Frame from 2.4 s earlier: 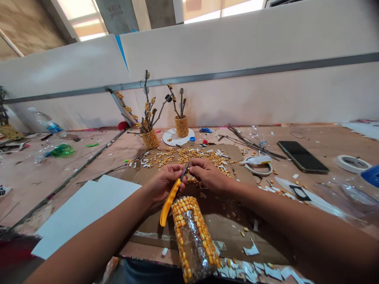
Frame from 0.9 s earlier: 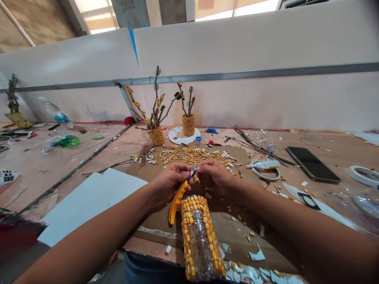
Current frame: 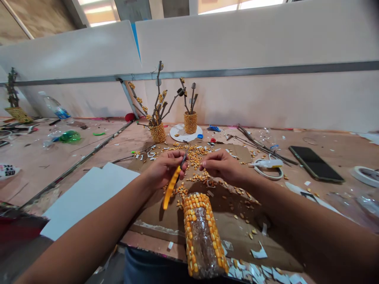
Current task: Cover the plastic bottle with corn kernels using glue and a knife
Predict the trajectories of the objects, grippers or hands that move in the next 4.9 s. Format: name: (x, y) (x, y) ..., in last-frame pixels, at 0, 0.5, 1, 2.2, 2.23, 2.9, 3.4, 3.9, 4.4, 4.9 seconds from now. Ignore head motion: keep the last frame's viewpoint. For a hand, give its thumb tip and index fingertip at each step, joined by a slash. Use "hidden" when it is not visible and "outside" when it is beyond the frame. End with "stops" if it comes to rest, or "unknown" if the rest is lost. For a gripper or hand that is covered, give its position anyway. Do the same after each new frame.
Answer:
yellow utility knife: (174, 181) (174, 193) (175, 195) (174, 195) (174, 196) (172, 193) (174, 181) (174, 183) stops
left hand: (188, 160)/(187, 160) (195, 185)/(194, 180) (195, 202)/(195, 185) (196, 203)/(194, 185) (196, 203)/(194, 185) (196, 190)/(193, 182) (185, 163)/(188, 167) (190, 166)/(190, 170) stops
right hand: (201, 166)/(203, 172) (210, 205)/(218, 217) (215, 208)/(221, 214) (211, 212)/(210, 221) (210, 212)/(210, 220) (211, 167)/(212, 173) (215, 169)/(210, 172) (215, 168)/(211, 171) (209, 169)/(206, 171) (210, 172)/(208, 174)

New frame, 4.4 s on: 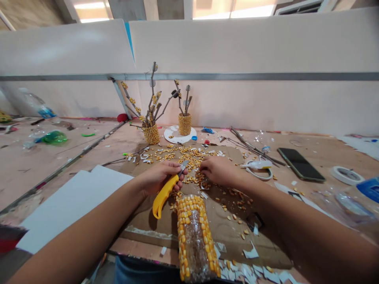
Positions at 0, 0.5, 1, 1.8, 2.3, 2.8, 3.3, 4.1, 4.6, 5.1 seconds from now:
yellow utility knife: (169, 186) (169, 188) (172, 189) (173, 191) (164, 187) (164, 193) (165, 196) (165, 196) (166, 196) (168, 187)
plastic bottle partly covered with corn: (196, 238) (196, 238) (196, 238) (196, 238) (196, 238) (196, 238) (200, 237) (203, 237) (204, 238) (200, 231)
left hand: (185, 171)/(186, 174) (186, 171)/(186, 175) (187, 171)/(188, 174) (188, 172)/(188, 177) (182, 167)/(180, 173) (192, 183)/(189, 182) (194, 203)/(191, 195) (194, 203)/(190, 196) (193, 203)/(190, 195) (190, 176)/(188, 174)
right hand: (203, 171)/(200, 173) (204, 175)/(202, 177) (190, 167)/(187, 170) (192, 170)/(192, 173) (195, 163)/(195, 167) (200, 165)/(200, 169) (206, 214)/(217, 224) (219, 219)/(217, 227) (211, 200)/(208, 208) (224, 157)/(221, 160)

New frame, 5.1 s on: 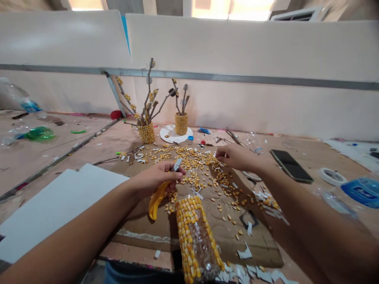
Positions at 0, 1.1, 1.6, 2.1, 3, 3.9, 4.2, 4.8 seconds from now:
yellow utility knife: (163, 188) (204, 144) (245, 175) (238, 184) (198, 150) (194, 157) (196, 160) (188, 167)
left hand: (187, 177)/(184, 175) (166, 155)/(170, 154) (152, 159)/(161, 158) (146, 173)/(150, 174) (167, 162)/(165, 168) (184, 161)/(179, 168) (177, 154)/(173, 162) (182, 163)/(179, 169)
right hand: (220, 158)/(217, 161) (192, 152)/(199, 154) (233, 178)/(240, 183) (230, 188)/(229, 186) (191, 156)/(199, 159) (187, 161)/(188, 163) (191, 159)/(191, 159) (182, 169)/(186, 174)

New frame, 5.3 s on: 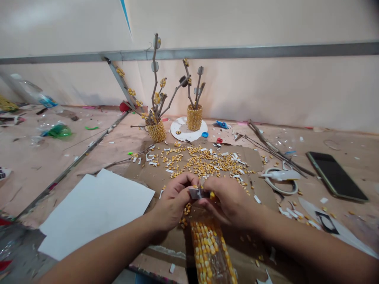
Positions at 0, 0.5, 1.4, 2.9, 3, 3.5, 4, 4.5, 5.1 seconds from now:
yellow utility knife: (205, 193) (206, 198) (224, 186) (235, 200) (235, 215) (227, 223) (220, 222) (224, 209) (236, 162)
plastic bottle partly covered with corn: (212, 252) (212, 252) (212, 252) (218, 264) (219, 265) (218, 268) (218, 268) (218, 265) (216, 264)
left hand: (198, 188)/(195, 192) (196, 194)/(195, 201) (199, 189)/(198, 197) (212, 216)/(212, 207) (209, 234)/(214, 215) (208, 243)/(211, 225) (209, 244)/(207, 226) (210, 245)/(209, 224) (194, 175)/(196, 170)
right hand: (200, 202)/(202, 197) (201, 207)/(201, 199) (208, 188)/(211, 189) (226, 211)/(234, 215) (234, 225)/(241, 231) (226, 234)/(229, 237) (223, 234)/(222, 232) (226, 215)/(226, 218) (236, 168)/(237, 171)

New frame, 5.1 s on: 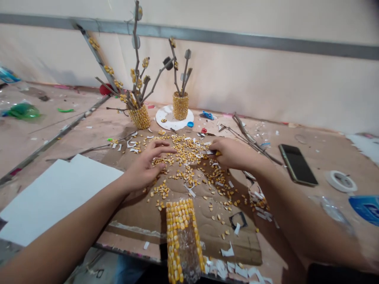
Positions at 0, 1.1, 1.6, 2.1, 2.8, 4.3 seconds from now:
yellow utility knife: (214, 151) (203, 160) (197, 165) (186, 175) (185, 183) (199, 188)
left hand: (171, 162)/(174, 157) (172, 160)/(175, 157) (181, 169)/(180, 169) (179, 172)/(176, 175) (175, 182)/(175, 184) (181, 180)/(178, 184)
right hand: (214, 157)/(215, 160) (196, 167)/(199, 168) (183, 166)/(186, 174) (178, 184)/(188, 179) (173, 197)/(187, 185) (183, 183)/(176, 182)

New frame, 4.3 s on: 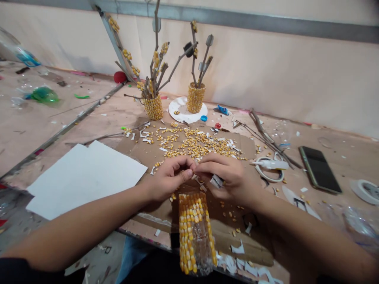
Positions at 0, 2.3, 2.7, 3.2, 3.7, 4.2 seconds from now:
yellow utility knife: (217, 181) (225, 176) (232, 142) (223, 147) (219, 150) (210, 173)
right hand: (200, 175)/(193, 174) (212, 186)/(218, 187) (231, 145)/(230, 147) (224, 150)/(224, 153) (219, 157)/(220, 157) (203, 172)/(200, 169)

